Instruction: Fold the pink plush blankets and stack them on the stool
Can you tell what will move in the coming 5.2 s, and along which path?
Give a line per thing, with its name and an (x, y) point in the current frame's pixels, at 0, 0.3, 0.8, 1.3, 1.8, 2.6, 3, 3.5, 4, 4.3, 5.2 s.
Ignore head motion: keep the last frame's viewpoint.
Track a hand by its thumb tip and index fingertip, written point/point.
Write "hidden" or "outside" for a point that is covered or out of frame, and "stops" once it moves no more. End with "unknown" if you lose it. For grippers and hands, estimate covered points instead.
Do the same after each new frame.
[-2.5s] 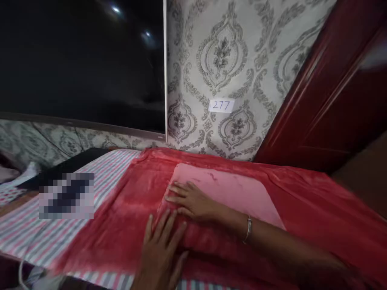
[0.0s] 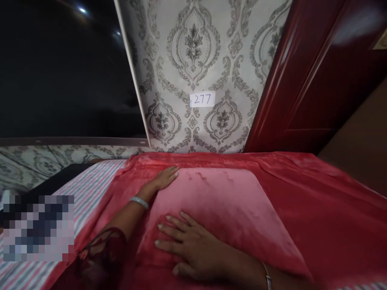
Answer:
left hand: (179, 174)/(179, 168) (182, 172)/(183, 166) (218, 200)/(222, 184) (208, 171)/(207, 166) (244, 196)/(249, 184) (238, 173)/(239, 162) (243, 177)/(253, 161) (247, 178)/(253, 161) (262, 188)/(254, 173) (262, 187)/(256, 174) (217, 243)/(221, 217)
right hand: (172, 279)/(155, 246) (172, 283)/(156, 246) (207, 281)/(187, 247) (209, 280)/(190, 244) (234, 256)/(217, 225) (237, 257)/(220, 224) (253, 191)/(245, 169) (256, 212)/(239, 190) (252, 240)/(246, 213) (254, 240)/(246, 214) (244, 244)/(232, 221)

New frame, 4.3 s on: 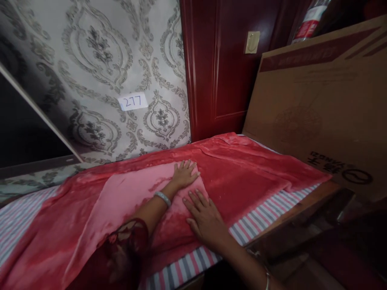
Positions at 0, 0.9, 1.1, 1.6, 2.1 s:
left hand: (198, 172)/(196, 163) (157, 236)/(161, 212) (142, 241)/(146, 214) (117, 247)/(117, 224) (89, 245)/(86, 231)
right hand: (188, 219)/(182, 200) (180, 226)/(170, 211) (185, 224)/(176, 209) (194, 225)/(186, 206) (205, 205)/(209, 188)

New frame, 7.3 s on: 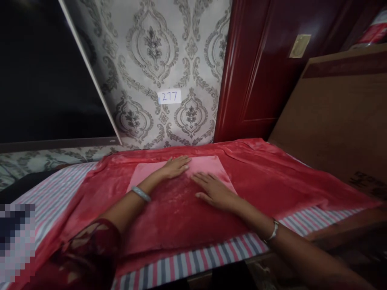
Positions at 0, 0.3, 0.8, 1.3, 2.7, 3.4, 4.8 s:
left hand: (187, 168)/(189, 162) (192, 172)/(192, 164) (191, 170)/(191, 161) (163, 169)/(159, 162) unknown
right hand: (194, 197)/(189, 180) (198, 193)/(198, 176) (199, 183)/(198, 172) (201, 168)/(202, 161) (215, 163)/(213, 162) (214, 166)/(215, 156) (215, 167)/(214, 164)

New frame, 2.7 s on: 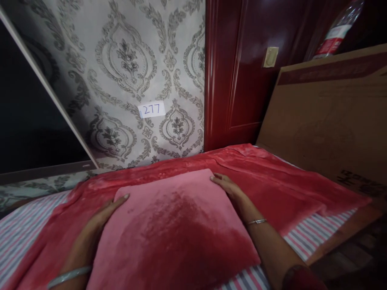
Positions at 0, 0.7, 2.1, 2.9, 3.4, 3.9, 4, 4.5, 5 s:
folded pink plush blanket: (172, 226) (174, 232) (180, 232) (176, 233) (179, 227) (175, 226) (175, 228) (178, 228) (184, 233)
right hand: (208, 178)/(206, 176) (208, 182)/(207, 169) (209, 182)/(208, 178) (214, 195)/(212, 186) (217, 197)/(214, 189) (230, 216)/(225, 197) (234, 225)/(229, 201) (238, 230)/(234, 207) (242, 233)/(239, 212)

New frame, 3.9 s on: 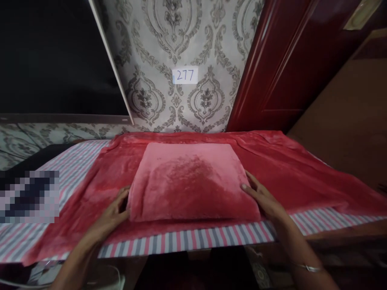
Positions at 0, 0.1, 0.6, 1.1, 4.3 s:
folded pink plush blanket: (191, 179) (191, 180) (193, 181) (196, 186) (188, 182)
left hand: (138, 208)/(140, 192) (139, 209)/(140, 192) (135, 209)/(132, 197) (133, 221)/(131, 219) (139, 168)/(137, 171)
right hand: (242, 182)/(239, 170) (244, 189)/(242, 174) (246, 194)/(246, 179) (248, 198)/(249, 185) (246, 171)/(243, 172)

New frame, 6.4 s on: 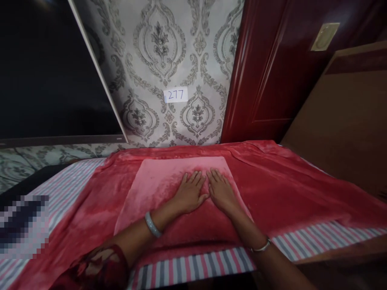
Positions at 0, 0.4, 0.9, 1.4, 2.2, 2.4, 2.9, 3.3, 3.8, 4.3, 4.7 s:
left hand: (208, 196)/(206, 178) (182, 189)/(181, 174) (163, 185)/(160, 172) (185, 172)/(182, 161) (163, 170)/(162, 162) (162, 170)/(161, 162) (182, 204)/(181, 182) (186, 229)/(185, 199) (146, 217)/(145, 198) (161, 222)/(162, 200) (211, 226)/(205, 200)
right hand: (212, 185)/(206, 174) (211, 185)/(207, 174) (211, 185)/(208, 174) (202, 165)/(203, 157) (203, 167)/(204, 160) (203, 167)/(204, 161) (201, 179)/(202, 168) (198, 200)/(197, 184) (200, 200)/(198, 185) (212, 202)/(209, 186) (216, 208)/(212, 192)

